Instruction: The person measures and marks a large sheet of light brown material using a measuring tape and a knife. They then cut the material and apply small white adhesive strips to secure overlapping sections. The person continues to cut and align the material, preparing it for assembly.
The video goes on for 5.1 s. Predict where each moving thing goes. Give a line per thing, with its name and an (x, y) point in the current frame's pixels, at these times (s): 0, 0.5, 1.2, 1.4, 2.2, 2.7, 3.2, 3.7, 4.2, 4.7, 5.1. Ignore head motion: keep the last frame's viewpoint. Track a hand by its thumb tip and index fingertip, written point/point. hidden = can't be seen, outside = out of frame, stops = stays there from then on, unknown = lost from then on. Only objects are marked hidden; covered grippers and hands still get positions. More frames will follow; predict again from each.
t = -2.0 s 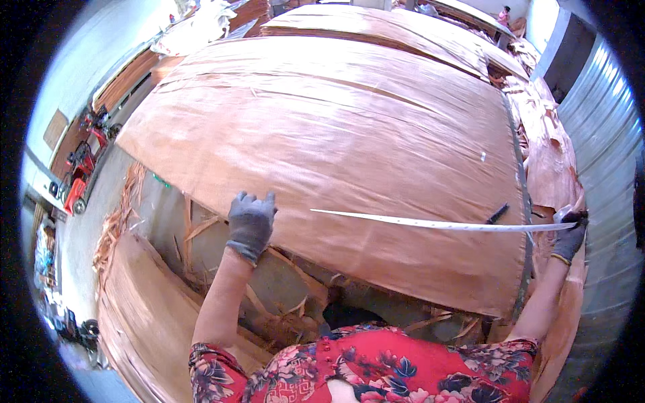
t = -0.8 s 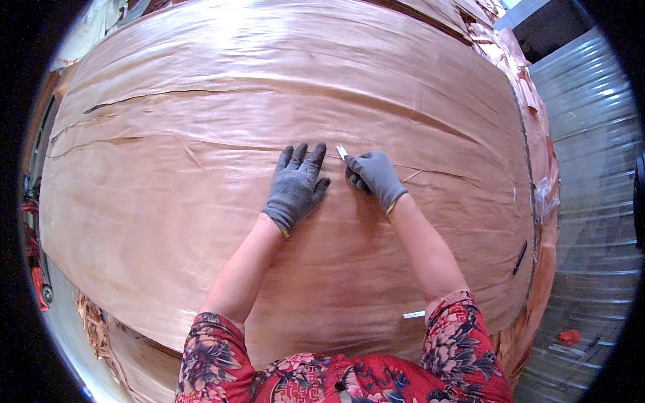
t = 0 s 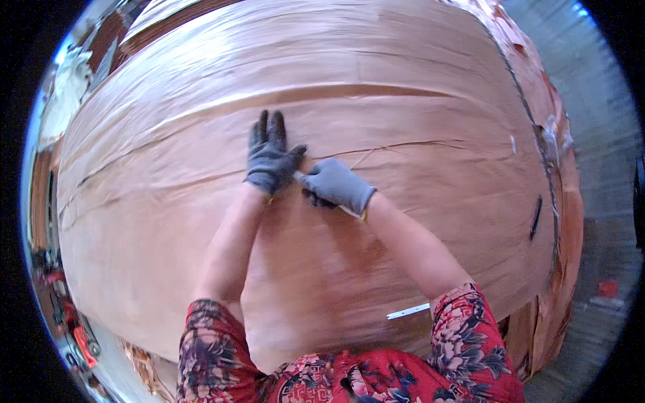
long white perforated tape strip: (348, 211) (411, 234) (412, 247) (411, 246) (434, 239) (440, 239) (450, 251) (457, 264) (355, 205) (302, 201) (287, 195)
left hand: (302, 145)/(276, 109) (294, 149)/(277, 110) (412, 161)/(416, 142) (415, 161)/(417, 142) (435, 146)/(436, 99) (431, 150)/(437, 117) (449, 155)/(455, 144) (447, 164)/(455, 140) (186, 186)/(164, 168) (182, 182)/(165, 169) (170, 186)/(135, 175)
right hand: (294, 178)/(305, 193) (420, 138)/(419, 154) (427, 154)/(433, 170) (424, 163)/(428, 170) (450, 133)/(451, 155) (439, 133)/(448, 150) (460, 149)/(462, 157) (474, 179)/(469, 186) (265, 135)/(275, 146) (185, 179)/(198, 165) (193, 170)/(214, 156)

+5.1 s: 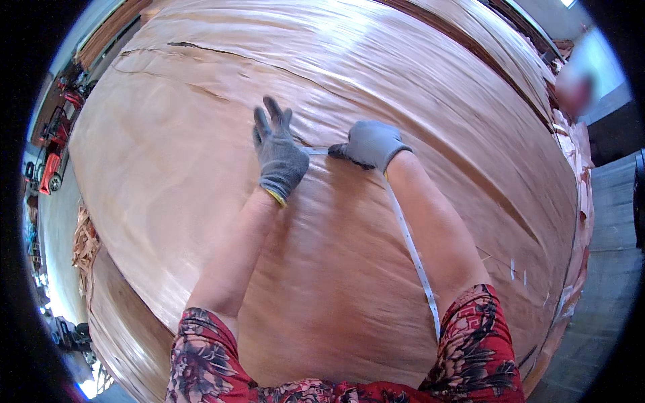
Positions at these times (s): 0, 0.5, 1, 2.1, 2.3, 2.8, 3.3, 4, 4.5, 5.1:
long white perforated tape strip: (408, 240) (317, 190) (461, 366) (201, 372) (134, 327) (136, 351) (69, 306) hidden (62, 117) (77, 83)
black utility knife: (527, 356) (527, 356) (527, 356) (530, 365) (523, 337) (454, 317) (268, 247) (194, 198) stops
left hand: (294, 138)/(272, 95) (344, 128)/(319, 93) outside/(424, 326) (123, 366)/(125, 346) (83, 359)/(86, 356) (109, 354)/(109, 351) (49, 298)/(49, 290) unknown
right hand: (335, 147)/(360, 152) (333, 206)/(331, 206) outside (525, 333)/(525, 334) (521, 338)/(522, 334) (446, 325)/(448, 322) (293, 266)/(293, 250) (49, 177)/(54, 149) (82, 154)/(82, 156) (147, 210)/(167, 190)

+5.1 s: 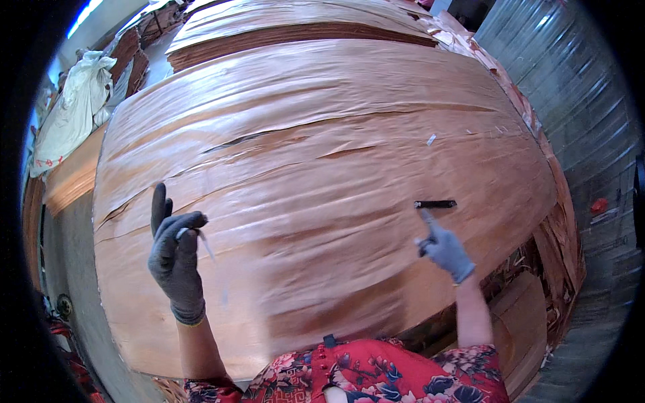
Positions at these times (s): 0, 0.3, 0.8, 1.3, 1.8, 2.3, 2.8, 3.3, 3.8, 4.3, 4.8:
long white perforated tape strip: (206, 243) (270, 183) (341, 167) (340, 144) (346, 145) (356, 150) (394, 136) (397, 139) (401, 142) (401, 158) (401, 181)
left hand: (189, 228)/(197, 217) (264, 192)/(268, 187) (330, 151)/(323, 133) (306, 137)/(296, 113) (312, 133)/(312, 111) (320, 139)/(322, 125) (320, 135)/(319, 112) (369, 124)/(369, 102) (383, 128)/(386, 114) (385, 128)/(386, 118) (332, 154)/(328, 128)
right hand: (424, 242)/(429, 212) (397, 240)/(411, 205) (339, 162)/(333, 169) (317, 115)/(319, 131) (322, 126)/(322, 136) (329, 134)/(336, 144) (379, 108)/(381, 121) (380, 116)/(387, 125) (390, 125)/(391, 133) (390, 127)/(390, 126) (404, 171)/(401, 175)

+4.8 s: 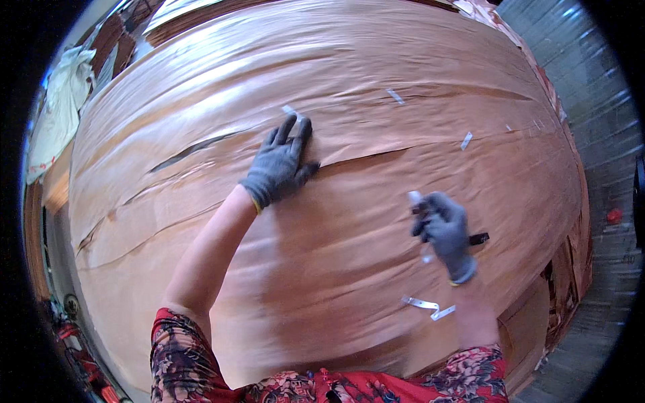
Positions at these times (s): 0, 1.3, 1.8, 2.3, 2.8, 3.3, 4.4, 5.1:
long white perforated tape strip: (418, 217) hidden (278, 282) (189, 249) (177, 216) (179, 223) (111, 245) (104, 260)
left hand: (316, 161)/(310, 120) (363, 158)/(353, 115) (167, 232)/(142, 214) (170, 245)/(144, 216) (169, 247)/(147, 219) (171, 218)/(147, 191) (107, 265)/(93, 254) (108, 265)/(88, 253)
right hand: (425, 201)/(419, 206) (328, 217)/(334, 217) (280, 289)/(291, 295) (187, 251)/(198, 262) (170, 218)/(195, 223) (177, 228)/(194, 233) (108, 239)/(116, 242) (105, 263)/(110, 260)

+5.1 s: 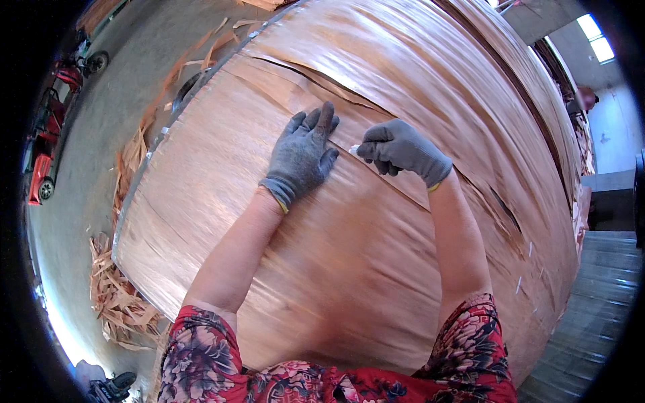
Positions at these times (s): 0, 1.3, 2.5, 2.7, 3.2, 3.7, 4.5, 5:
short white perforated tape strip: (480, 370) (480, 370) (478, 356) (476, 354) (471, 350) (312, 357) (82, 228) (79, 143)
left hand: (334, 150)/(327, 101) (269, 239)/(269, 205) (274, 333)/(265, 312) (272, 331)/(267, 311) (286, 360)/(294, 335) (223, 343)/(213, 303) (86, 232)/(90, 201) (80, 143)/(92, 114)
right hand: (355, 155)/(366, 163) (482, 361)/(486, 359) (484, 349)/(484, 353) (477, 349)/(476, 353) (468, 346)/(468, 348) (319, 342)/(320, 338) (89, 229)/(90, 226) (78, 157)/(82, 153)

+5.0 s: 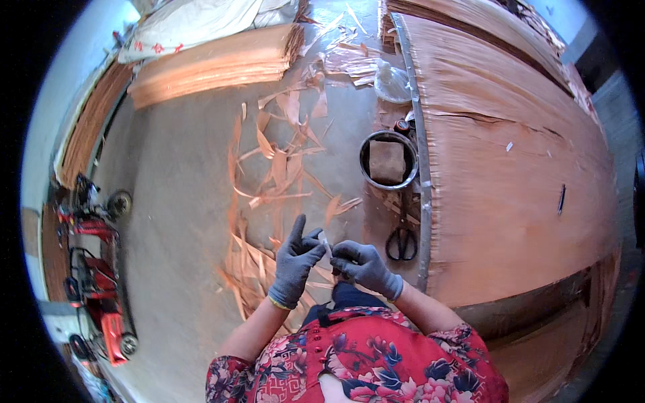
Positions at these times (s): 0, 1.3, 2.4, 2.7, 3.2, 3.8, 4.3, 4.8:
short white perforated tape strip: (326, 248) (469, 179) (492, 142) (490, 149) (493, 144) (492, 148) (485, 152) (493, 160)
left hand: (323, 248)/(303, 215) (447, 99)/(459, 83) (466, 121)/(485, 108) (470, 126)/(491, 107) (479, 124)/(497, 117) (478, 123)/(495, 118) (494, 134)/(508, 118) (495, 134)/(509, 123)
right hand: (335, 262)/(332, 256) (471, 176)/(464, 177) (495, 125)/(490, 130) (494, 127)/(494, 138) (497, 131)/(496, 140) (498, 138)/(496, 145) (497, 141)/(495, 145) (515, 175)/(510, 172)

